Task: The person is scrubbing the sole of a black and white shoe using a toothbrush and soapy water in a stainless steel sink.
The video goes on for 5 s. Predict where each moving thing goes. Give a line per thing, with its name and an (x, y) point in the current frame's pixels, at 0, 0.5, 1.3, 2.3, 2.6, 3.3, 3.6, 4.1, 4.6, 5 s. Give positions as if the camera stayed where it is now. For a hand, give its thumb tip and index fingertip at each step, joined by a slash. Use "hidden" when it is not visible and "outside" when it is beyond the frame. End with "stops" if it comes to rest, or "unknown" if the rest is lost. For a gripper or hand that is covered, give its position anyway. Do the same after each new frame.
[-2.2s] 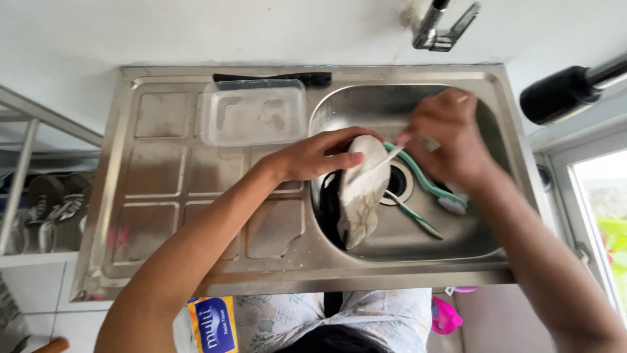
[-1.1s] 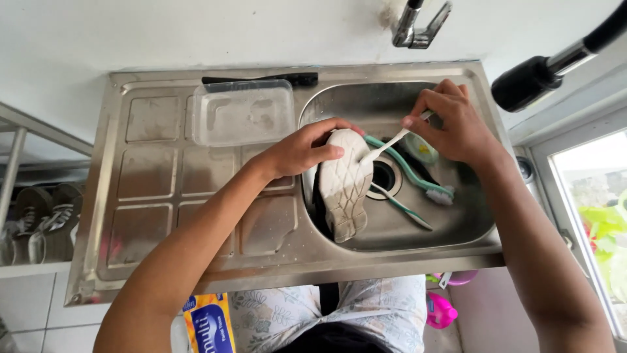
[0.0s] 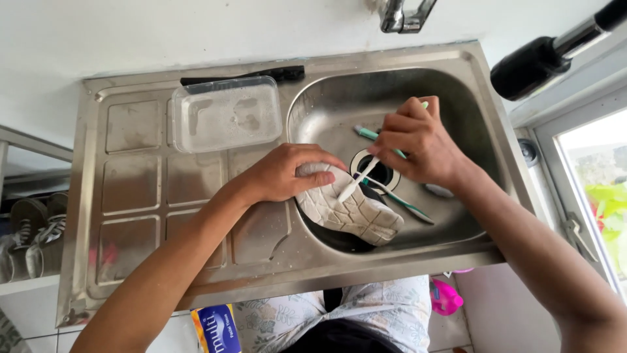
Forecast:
white toothbrush with lime green grip: (376, 160) (375, 159) (380, 151) (386, 140) (389, 147) (361, 182) (363, 184) (385, 151) (372, 163) (390, 147)
right hand: (369, 151)/(385, 154) (366, 148)/(381, 153) (372, 134)/(389, 144) (381, 120)/(396, 133) (386, 120)/(404, 133) (353, 165)/(369, 173) (356, 167)/(371, 175) (379, 130)/(399, 139) (366, 141)/(388, 149) (388, 123)/(406, 135)

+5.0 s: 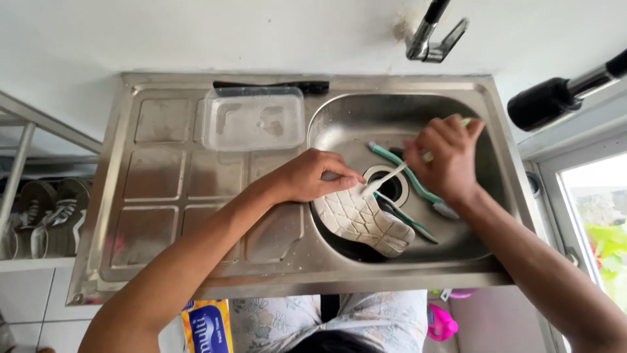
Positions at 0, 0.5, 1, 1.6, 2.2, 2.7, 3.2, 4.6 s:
black and white shoe: (361, 218) (361, 219) (361, 217) (360, 218) (359, 217) (360, 219) (374, 198) (374, 191)
white toothbrush with lime green grip: (408, 163) (380, 186) (376, 199) (399, 172) (394, 174) (390, 182) (418, 156) (438, 150)
left hand: (353, 184)/(359, 178) (354, 185)/(361, 178) (357, 184)/(362, 178) (355, 187)/(362, 182) (356, 186)/(361, 183) (356, 189)/(363, 186) (350, 197)/(361, 154) (396, 144)/(406, 146)
right hand: (407, 141)/(423, 153) (379, 165)/(397, 172) (368, 181)/(387, 192) (394, 149)/(412, 163) (387, 149)/(405, 165) (381, 158)/(400, 173) (417, 134)/(434, 150) (433, 119)/(457, 131)

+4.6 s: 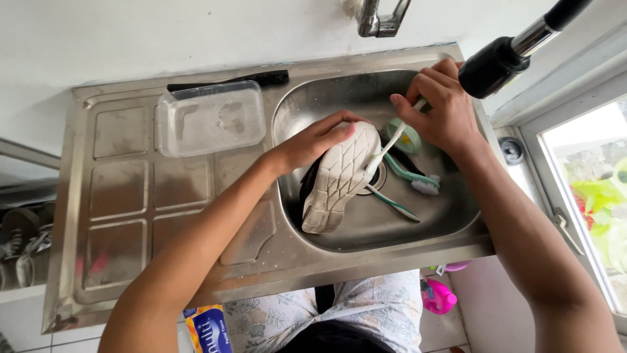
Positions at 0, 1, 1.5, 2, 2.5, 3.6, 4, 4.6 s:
black and white shoe: (339, 178) (343, 180) (346, 181) (347, 183) (342, 176) (336, 175) (337, 176) (388, 169)
white toothbrush with lime green grip: (402, 128) (412, 122) (407, 133) (394, 138) (398, 126) (409, 113) (393, 126) (423, 66)
left hand: (352, 128)/(367, 128) (367, 140)/(379, 127) (368, 148)/(382, 133) (367, 146)/(377, 132) (362, 137)/(369, 122) (352, 131)/(358, 115) (354, 130)/(361, 118) (388, 145)/(400, 119)
right hand: (393, 97)/(417, 106) (406, 89)/(429, 102) (394, 107)/(409, 116) (389, 114)/(406, 130) (401, 92)/(420, 109) (414, 84)/(428, 99) (393, 98)/(413, 114) (422, 25)/(407, 1)

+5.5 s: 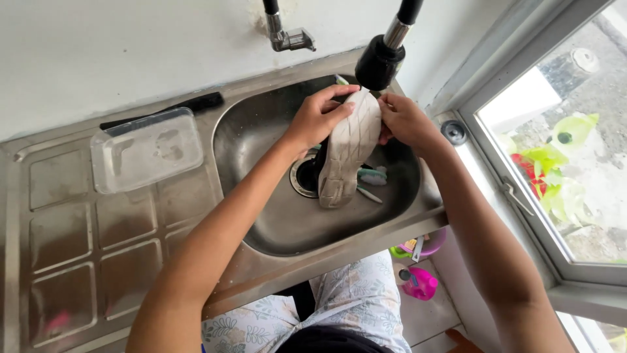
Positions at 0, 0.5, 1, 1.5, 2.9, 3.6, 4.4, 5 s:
black and white shoe: (348, 147) (351, 148) (329, 147) (336, 147) (265, 193) (253, 196) (256, 157) (270, 140)
white toothbrush with lime green grip: (345, 82) (354, 110) (366, 142) (368, 154) (315, 105) (244, 99) (275, 83) (292, 120)
left hand: (356, 105)/(359, 85) (359, 119)/(359, 89) (324, 100)/(331, 83) (359, 108)/(346, 86) (246, 158)/(257, 136) (236, 175)/(243, 143) (231, 152)/(222, 132) (259, 178)/(255, 145)
right hand: (378, 101)/(370, 109) (377, 99)/(370, 105) (362, 136)/(354, 124) (360, 115)/(357, 113) (317, 113)/(319, 107) (258, 98)/(245, 95) (291, 91)/(295, 101) (297, 130)/(296, 134)

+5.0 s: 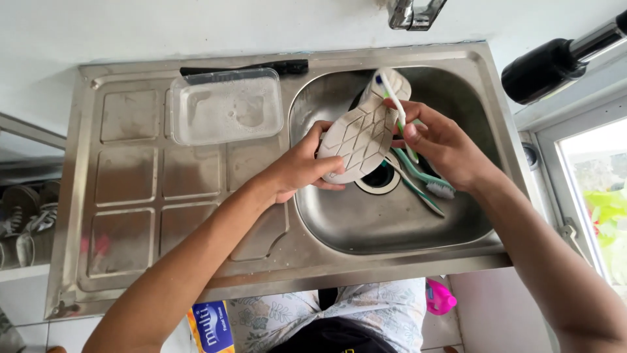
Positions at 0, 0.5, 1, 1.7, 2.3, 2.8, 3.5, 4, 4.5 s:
black and white shoe: (364, 129) (375, 138) (370, 140) (365, 135) (365, 136) (367, 131) (366, 139) (366, 134) (368, 138)
white toothbrush with lime green grip: (400, 114) (406, 136) (419, 130) (396, 146) (397, 142) (411, 128) (398, 141) (415, 122) (423, 117)
left hand: (344, 168)/(343, 129) (357, 150)/(359, 118) (353, 150)/(357, 116) (350, 150)/(358, 117) (351, 149)/(358, 119) (351, 144)/(358, 114) (349, 147)/(360, 120) (348, 143)/(356, 113) (349, 147)/(358, 119)
right hand: (404, 127)/(397, 130) (415, 133)/(406, 127) (427, 110)/(436, 119) (390, 142)/(398, 145) (392, 137)/(402, 140) (407, 124)/(417, 129) (392, 136)/(401, 139) (410, 124)/(419, 128) (420, 111)/(429, 123)

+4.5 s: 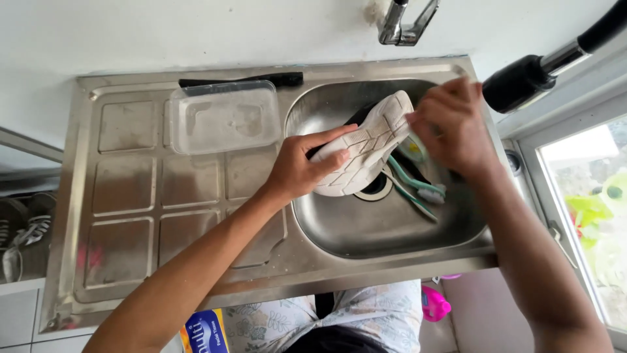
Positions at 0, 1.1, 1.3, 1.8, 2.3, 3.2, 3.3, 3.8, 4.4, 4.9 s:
white toothbrush with lime green grip: (413, 126) (382, 150) (416, 131) (413, 127) (393, 150) (409, 130) (392, 143) (406, 131) (402, 130) (412, 121)
right hand: (411, 119)/(420, 130) (380, 140)/(393, 149) (405, 123)/(415, 133) (403, 125)/(417, 131) (394, 134)/(404, 140) (400, 126)/(410, 136) (396, 130)/(403, 141) (396, 125)/(409, 135) (395, 127)/(408, 136) (401, 118)/(418, 128)

